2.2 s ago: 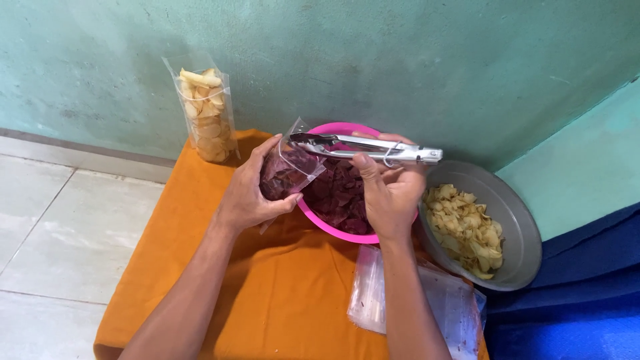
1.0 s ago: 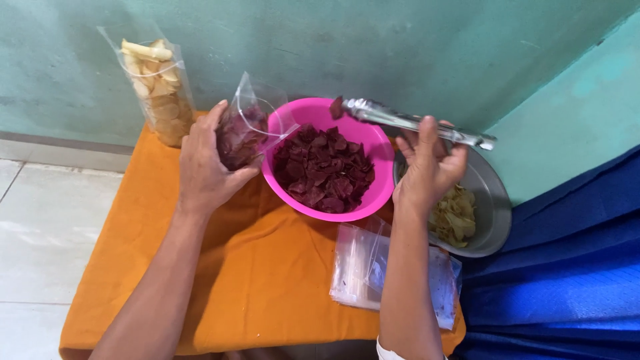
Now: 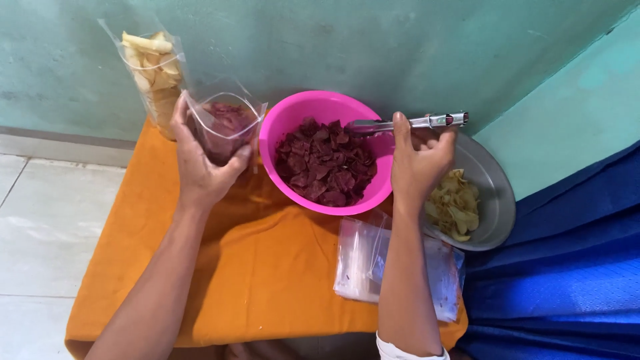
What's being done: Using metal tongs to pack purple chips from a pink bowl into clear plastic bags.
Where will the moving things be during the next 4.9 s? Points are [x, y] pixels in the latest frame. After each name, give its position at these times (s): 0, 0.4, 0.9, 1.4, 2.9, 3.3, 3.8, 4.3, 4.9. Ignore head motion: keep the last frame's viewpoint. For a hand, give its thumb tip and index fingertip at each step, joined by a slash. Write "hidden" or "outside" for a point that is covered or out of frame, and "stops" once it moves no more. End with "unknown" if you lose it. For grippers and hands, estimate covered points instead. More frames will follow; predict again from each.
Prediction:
metal tongs: [408, 124] [410, 128] [344, 72] [263, 67] [424, 76] [353, 63] [330, 86] [350, 85] [411, 129]
clear plastic bag of purple chips: [225, 130] [223, 139] [220, 135] [220, 139] [229, 129] [237, 128] [243, 127] [241, 127] [232, 127]
left hand: [254, 150]/[184, 93] [257, 156]/[205, 99] [257, 156]/[217, 110] [252, 160]/[213, 109] [252, 157]/[211, 107] [256, 148]/[215, 103] [254, 143]/[221, 107] [261, 143]/[215, 104] [265, 146]/[206, 103]
right hand: [400, 117]/[432, 116] [404, 121]/[430, 123] [359, 50]/[380, 56] [246, 59]/[277, 53] [431, 67]/[458, 62] [346, 45]/[376, 39] [346, 64]/[357, 79] [364, 67]/[386, 80] [405, 116]/[442, 113]

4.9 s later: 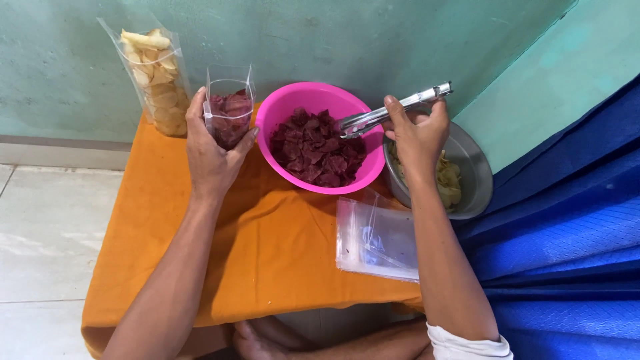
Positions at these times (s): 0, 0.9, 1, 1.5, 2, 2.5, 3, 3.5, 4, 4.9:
metal tongs: [395, 110] [353, 55] [347, 52] [321, 49] [313, 39] [406, 96] [409, 99] [335, 71] [310, 50] [382, 118]
clear plastic bag of purple chips: [230, 114] [236, 133] [237, 132] [238, 133] [235, 134] [228, 132] [228, 132] [251, 149] [251, 152] [227, 134]
left hand: [261, 131]/[205, 91] [253, 156]/[235, 103] [253, 155]/[234, 105] [258, 157]/[233, 99] [255, 157]/[231, 102] [258, 139]/[229, 107] [245, 138]/[218, 118] [246, 146]/[247, 128] [247, 147]/[249, 127] [252, 143]/[226, 114]
right hand: [389, 97]/[422, 94] [353, 59]/[381, 32] [343, 57]/[371, 27] [310, 47]/[328, 11] [301, 36]/outside [401, 90]/[437, 77] [412, 89]/[441, 85] [347, 58]/[360, 62] [299, 45]/[325, 28] [381, 117]/[403, 98]

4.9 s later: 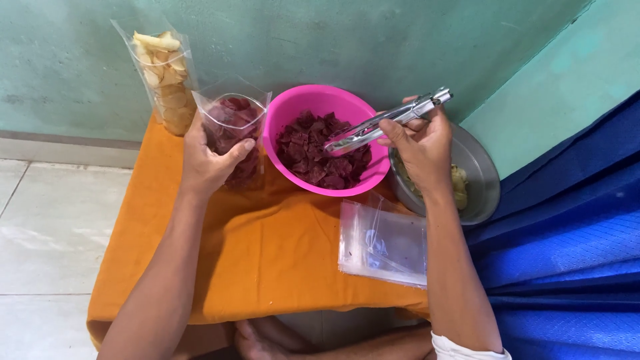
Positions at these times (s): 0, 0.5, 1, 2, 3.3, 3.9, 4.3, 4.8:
metal tongs: [388, 121] [397, 101] [340, 72] [411, 128] [372, 60] [412, 121] [414, 128] [406, 121]
clear plastic bag of purple chips: [235, 134] [238, 132] [245, 151] [232, 125] stops
left hand: [260, 143]/[235, 115] [264, 140]/[224, 103] [257, 151]/[243, 112] [264, 139]/[233, 115] [261, 144]/[235, 112] [265, 143]/[231, 120] stops
right hand: [387, 120]/[409, 102] [402, 92]/[424, 89] [348, 55]/[371, 53] [403, 123]/[430, 111] [376, 57]/[410, 40] [410, 112]/[441, 108] [410, 119]/[443, 118] [406, 112]/[432, 114]

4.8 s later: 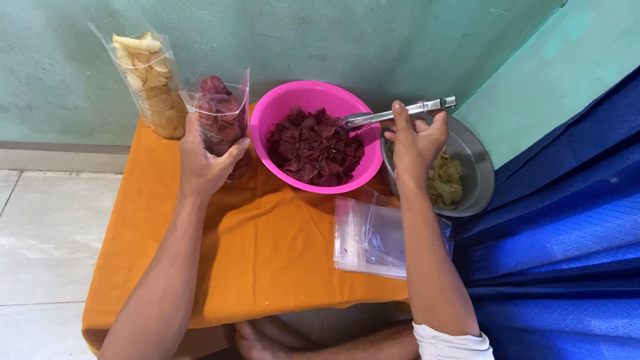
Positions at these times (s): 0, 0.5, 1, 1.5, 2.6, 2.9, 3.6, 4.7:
metal tongs: [398, 112] [390, 75] [358, 44] [378, 107] [366, 112] [378, 94] [364, 68] [368, 86]
clear plastic bag of purple chips: [222, 121] [223, 119] [221, 115] [221, 113] [224, 114] [230, 112] [234, 109] [238, 112]
left hand: [258, 137]/[222, 117] [253, 139]/[225, 121] [242, 141]/[220, 115] [255, 136]/[224, 123] [256, 137]/[225, 125] [251, 132]/[210, 101] [251, 133]/[209, 93] [256, 135]/[214, 93]
right hand: [397, 102]/[424, 104] [408, 61]/[426, 69] [360, 36]/[399, 23] [373, 99]/[406, 92] [361, 106]/[394, 98] [380, 82]/[407, 81] [366, 60]/[396, 54] [375, 74]/[401, 75]

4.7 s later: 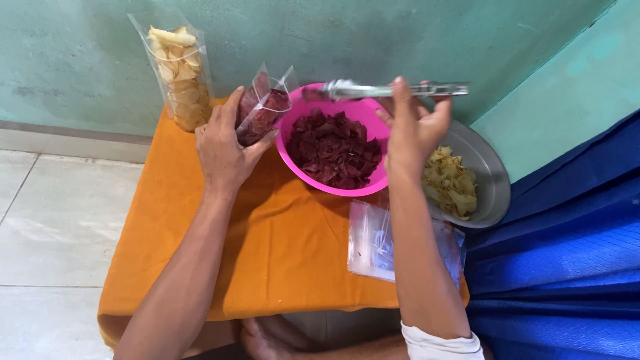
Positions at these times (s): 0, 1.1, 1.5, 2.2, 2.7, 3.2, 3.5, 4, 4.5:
metal tongs: [394, 91] [365, 64] [347, 76] [383, 137] [370, 161] stops
clear plastic bag of purple chips: [263, 109] [262, 107] [263, 113] [251, 107] [250, 155] [287, 211] [278, 189] [274, 190] [273, 181]
left hand: [279, 133]/[241, 89] [276, 136]/[239, 89] [278, 137]/[243, 90] [279, 135]/[219, 76] [278, 154]/[231, 98] [298, 228]/[254, 134] [305, 201]/[245, 130] [312, 205]/[252, 152] [243, 203]/[259, 177]
right hand: [403, 79]/[428, 82] [349, 74]/[393, 44] [332, 85]/[367, 58] [370, 137]/[396, 132] [407, 165]/[424, 162] [262, 265]/[282, 187] [261, 254]/[297, 183] [272, 243]/[292, 197] [296, 214]/[293, 210]

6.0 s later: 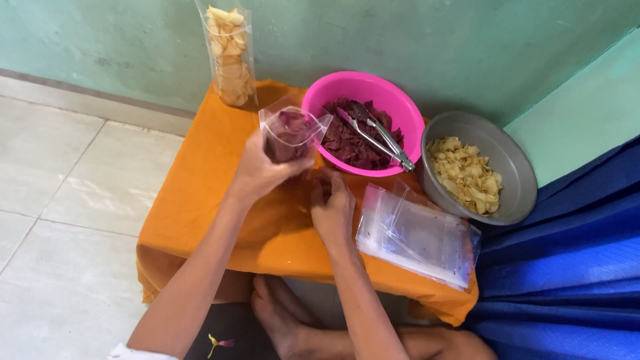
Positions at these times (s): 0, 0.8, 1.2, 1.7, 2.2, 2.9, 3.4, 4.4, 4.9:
metal tongs: [377, 136] [377, 136] [377, 136] [377, 136] [377, 136] [377, 136] [377, 136] [377, 76] [429, 102]
clear plastic bag of purple chips: [293, 139] [297, 150] [297, 146] [305, 142] [309, 142] [311, 138] [292, 142] [296, 78] [296, 76]
left hand: [319, 168]/[296, 117] [312, 192]/[304, 166] [313, 191]/[304, 168] [322, 184]/[311, 162] [318, 181]/[312, 155] [328, 183]/[310, 140] [330, 165]/[249, 116] [312, 108]/[280, 54] [311, 101]/[285, 56]
right hand: [315, 185]/[317, 173] [316, 189]/[310, 180] [317, 189]/[310, 180] [323, 184]/[316, 176] [325, 185]/[322, 172] [327, 179]/[320, 171] [310, 187]/[306, 184] [373, 69]/[395, 52] [427, 95]/[444, 92]

